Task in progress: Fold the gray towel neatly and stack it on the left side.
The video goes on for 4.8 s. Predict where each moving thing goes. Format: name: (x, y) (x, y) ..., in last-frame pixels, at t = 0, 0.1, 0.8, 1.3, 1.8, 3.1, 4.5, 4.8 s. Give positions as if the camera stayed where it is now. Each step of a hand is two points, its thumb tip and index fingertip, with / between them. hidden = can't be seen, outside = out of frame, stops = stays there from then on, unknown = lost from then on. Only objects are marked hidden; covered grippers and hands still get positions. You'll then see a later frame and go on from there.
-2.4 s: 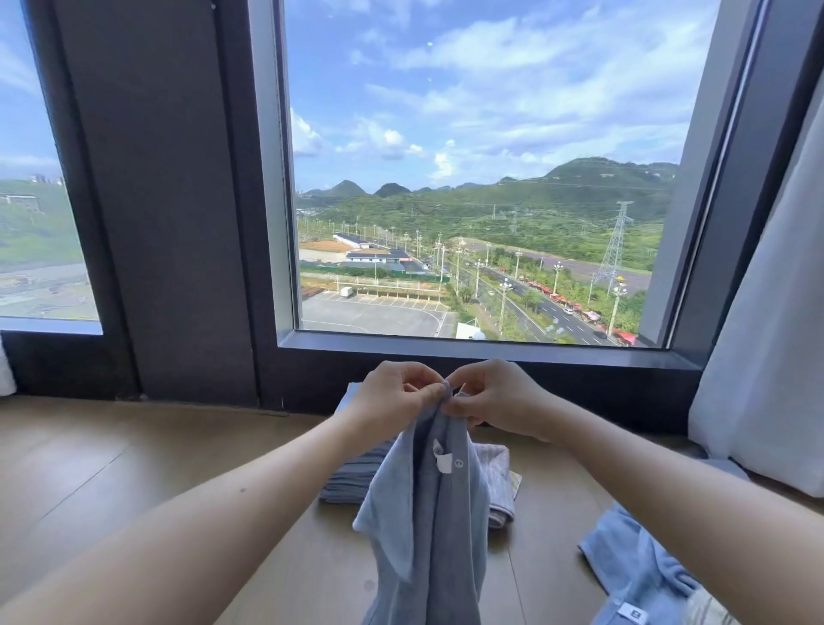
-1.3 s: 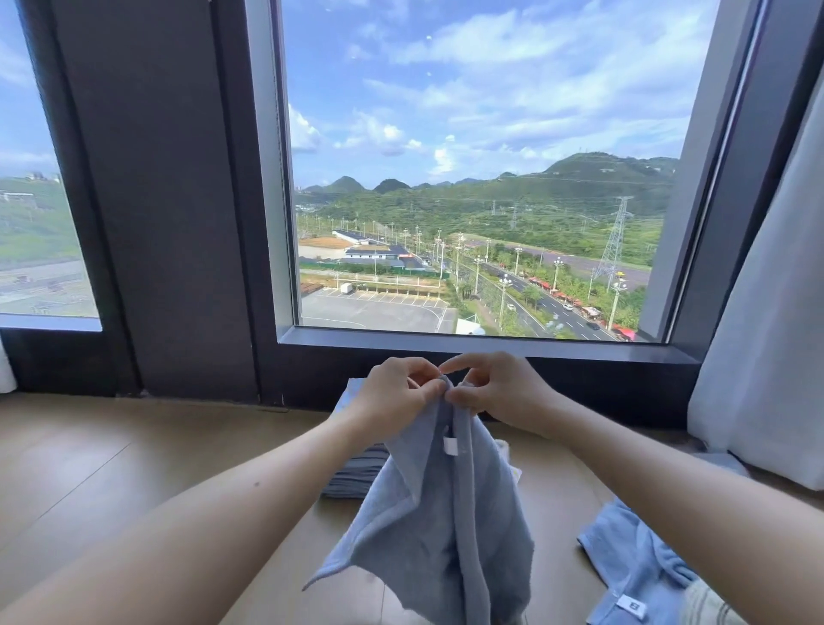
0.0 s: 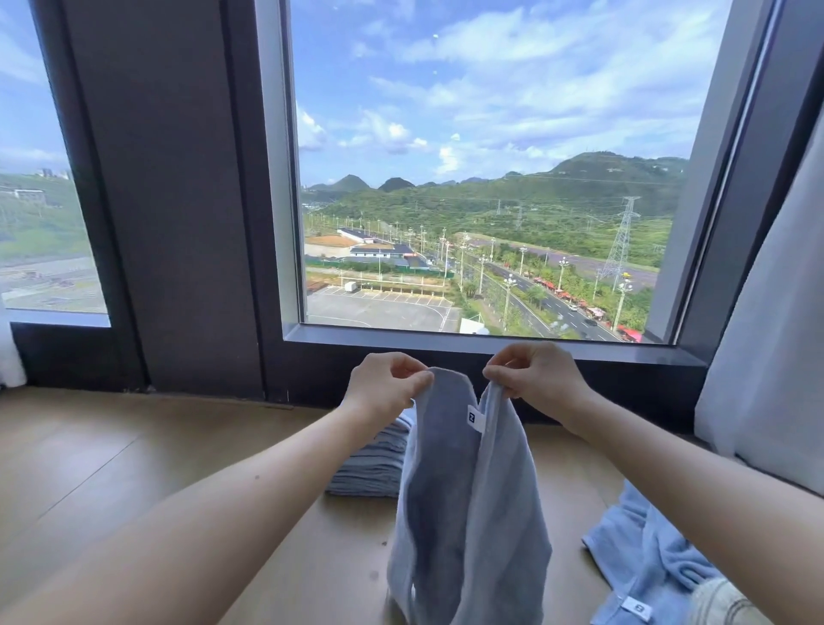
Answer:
gray-blue towel: (470, 509) (456, 516) (444, 512) (446, 503) (449, 508) (422, 468) (422, 443) (422, 445)
left hand: (431, 371)/(432, 372) (433, 371)/(433, 370) (442, 375)/(447, 364) (436, 366)/(452, 355) (457, 362)/(460, 355) (343, 330)/(358, 323) (300, 320)/(315, 316) (296, 324)/(311, 318)
right hand: (484, 371)/(485, 375) (479, 371)/(480, 376) (456, 376)/(446, 372) (447, 364)/(452, 374) (442, 363)/(461, 380) (502, 401)/(508, 406) (556, 353)/(557, 359) (554, 351)/(535, 354)

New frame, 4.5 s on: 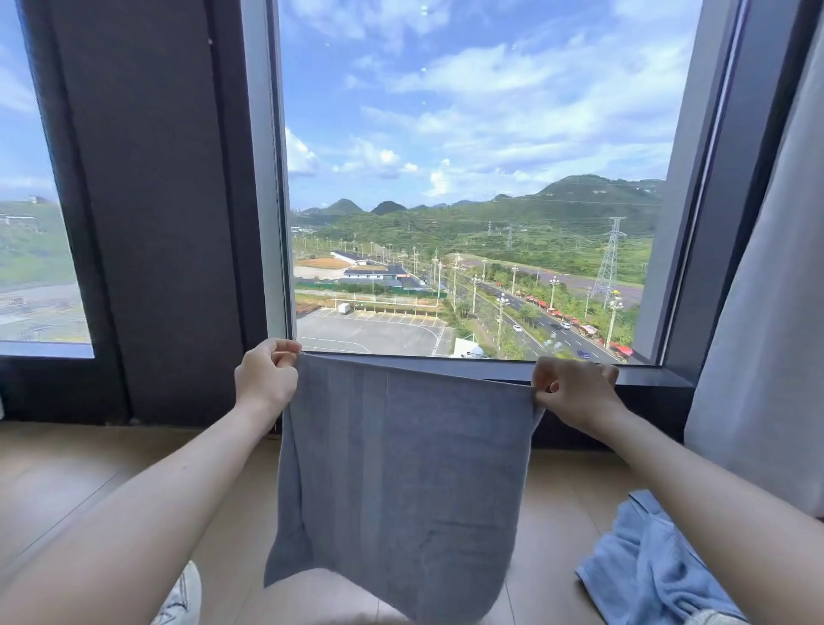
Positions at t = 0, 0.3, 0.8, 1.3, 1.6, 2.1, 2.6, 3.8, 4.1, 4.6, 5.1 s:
gray-blue towel: (406, 477) (406, 479) (400, 495) (425, 473) (426, 474) (432, 474) (427, 474) (434, 513) (439, 520) (428, 509) (434, 517)
left hand: (284, 353)/(298, 348) (280, 357)/(294, 351) (269, 358)/(286, 350) (287, 362)/(295, 359) (289, 367)/(300, 360) (288, 366)/(291, 370) (288, 364)/(296, 364) (299, 396)/(291, 415) (306, 411)/(304, 418) (334, 390)/(335, 401) (318, 398)/(323, 404)
right hand: (538, 382)/(538, 389) (536, 380)/(518, 383) (544, 406)/(544, 413) (572, 368)/(567, 382) (568, 362)/(570, 384) (561, 369)/(573, 388) (566, 366)/(572, 378) (548, 371)/(556, 392) (553, 380)/(567, 395) (537, 393)/(535, 405) (532, 375)/(529, 395)

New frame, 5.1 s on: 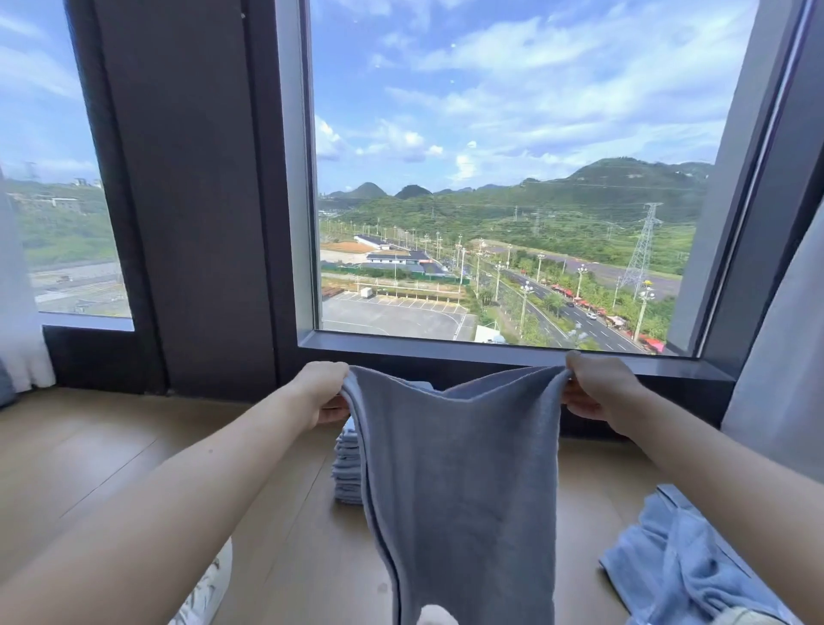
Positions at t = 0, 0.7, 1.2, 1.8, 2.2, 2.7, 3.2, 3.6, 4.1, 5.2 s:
gray-blue towel: (460, 496) (453, 499) (455, 508) (457, 518) (444, 521) (443, 497) (429, 494) (420, 482) (445, 489) (462, 504)
left hand: (345, 374)/(351, 380) (323, 385)/(366, 386) (365, 397)/(398, 389) (431, 391)/(436, 382) (454, 394)/(449, 380) (452, 398)/(458, 383) (435, 387)/(444, 374) (407, 366)/(414, 356) (385, 366)/(388, 359) (456, 378)/(455, 390)
right hand: (564, 359)/(561, 379) (576, 364)/(578, 385) (515, 379)/(513, 396) (473, 383)/(465, 397) (450, 385)/(446, 403) (481, 351)/(471, 388) (487, 407)/(470, 421) (492, 419)/(497, 441) (499, 385)/(521, 397) (464, 390)/(465, 388)

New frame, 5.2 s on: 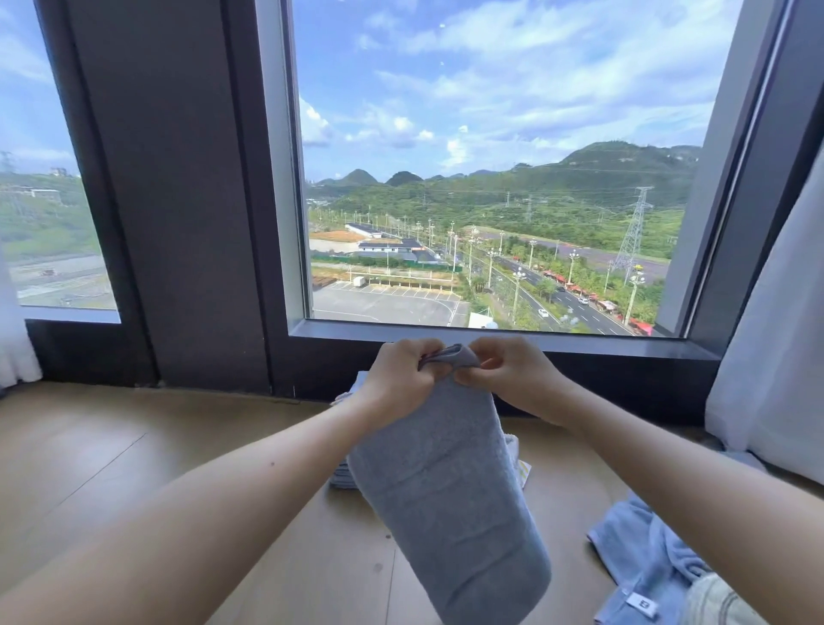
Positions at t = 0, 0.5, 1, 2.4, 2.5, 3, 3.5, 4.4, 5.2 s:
gray-blue towel: (451, 483) (449, 442) (449, 421) (420, 410) (417, 410) (420, 432) (450, 452) (451, 403) (419, 358)
left hand: (444, 361)/(443, 373) (406, 328)/(418, 329) (364, 322)/(372, 326) (297, 330)/(302, 330) (293, 332)/(296, 330) (316, 367)/(322, 381) (436, 369)/(442, 377) (418, 351)/(421, 343) (372, 340)/(364, 326)
right hand: (452, 372)/(453, 370) (482, 388)/(486, 390) (491, 369)/(500, 376) (525, 397)/(534, 398) (534, 394)/(549, 400) (522, 377)/(521, 395) (464, 365)/(461, 378) (462, 322)/(461, 317) (448, 329)/(455, 337)

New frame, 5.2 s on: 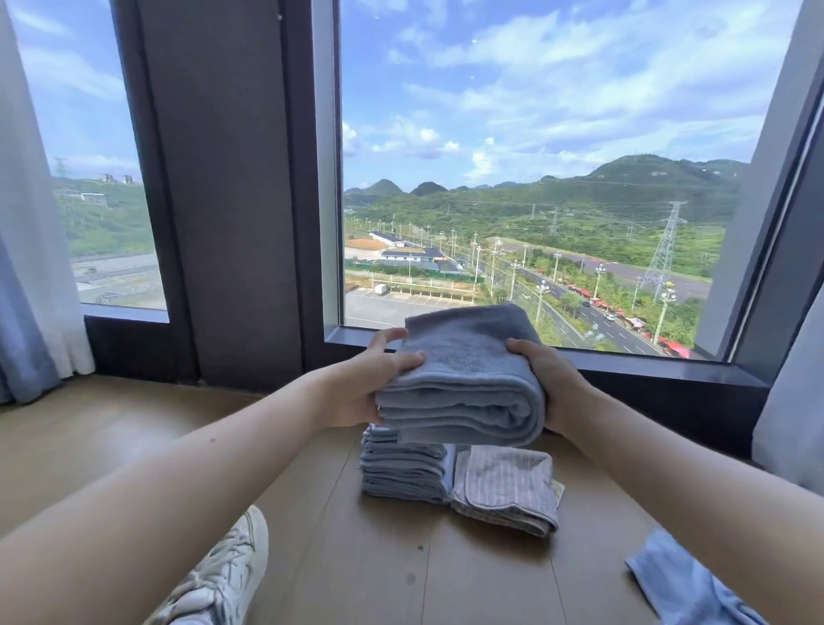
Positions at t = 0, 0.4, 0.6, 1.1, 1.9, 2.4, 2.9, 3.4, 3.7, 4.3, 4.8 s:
gray-blue towel: (463, 371) (437, 365) (425, 367) (415, 398) (387, 390) stops
gray-blue towel with white tag: (689, 586) (689, 586) (689, 586) (689, 586) (689, 586) (689, 586) (782, 570) (766, 560) (714, 519) (542, 456) (509, 437)
left hand: (425, 352)/(414, 338) (393, 348)/(399, 327) (386, 353)/(392, 333) (380, 401)/(390, 386) (523, 401)/(528, 400) (646, 501)/(649, 504) (658, 525)/(663, 530) (666, 482)/(665, 471) (635, 416)/(624, 370) (477, 289)/(482, 292) (473, 289)/(453, 291)
right hand: (497, 345)/(501, 352) (460, 343)/(481, 322) (446, 350)/(468, 328) (436, 393)/(447, 374) (595, 447)/(591, 440) (734, 549)/(725, 530) (715, 542)/(738, 528) (687, 480)/(706, 486) (631, 411)/(652, 419) (547, 361)/(572, 365) (547, 306)/(537, 308)

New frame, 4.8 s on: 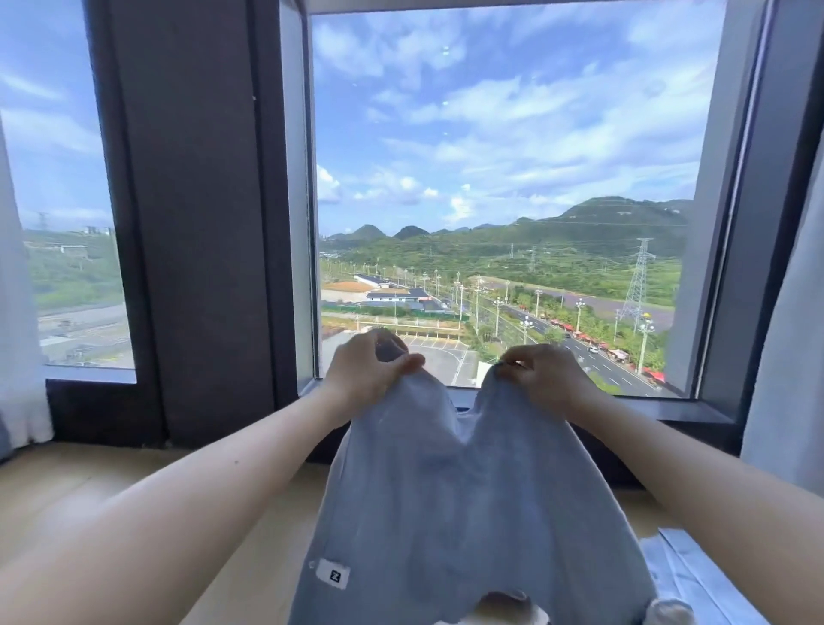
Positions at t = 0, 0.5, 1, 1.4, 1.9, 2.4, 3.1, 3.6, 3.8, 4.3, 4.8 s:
gray-blue towel with white tag: (463, 503) (447, 517) (414, 513) (429, 534) (447, 539) (444, 545) (428, 525) (442, 547) (441, 548) (417, 548) (431, 554)
left hand: (425, 353)/(407, 354) (421, 374)/(420, 387) (345, 367)/(338, 388) (426, 411)/(413, 384) (409, 397)/(426, 401) (447, 430)/(442, 406) (413, 394)/(413, 395) (456, 440)/(456, 434) (453, 439)/(455, 420) (431, 422)/(430, 425) (430, 440)/(422, 435)
right hand: (499, 364)/(491, 366) (430, 382)/(445, 396) (455, 423)/(471, 431) (447, 398)/(446, 401) (463, 448)/(465, 460) (457, 415)/(460, 428) (494, 463)/(500, 471) (449, 416)/(448, 429) (451, 419)/(451, 431) (457, 460)/(451, 451) (446, 437)/(437, 422)

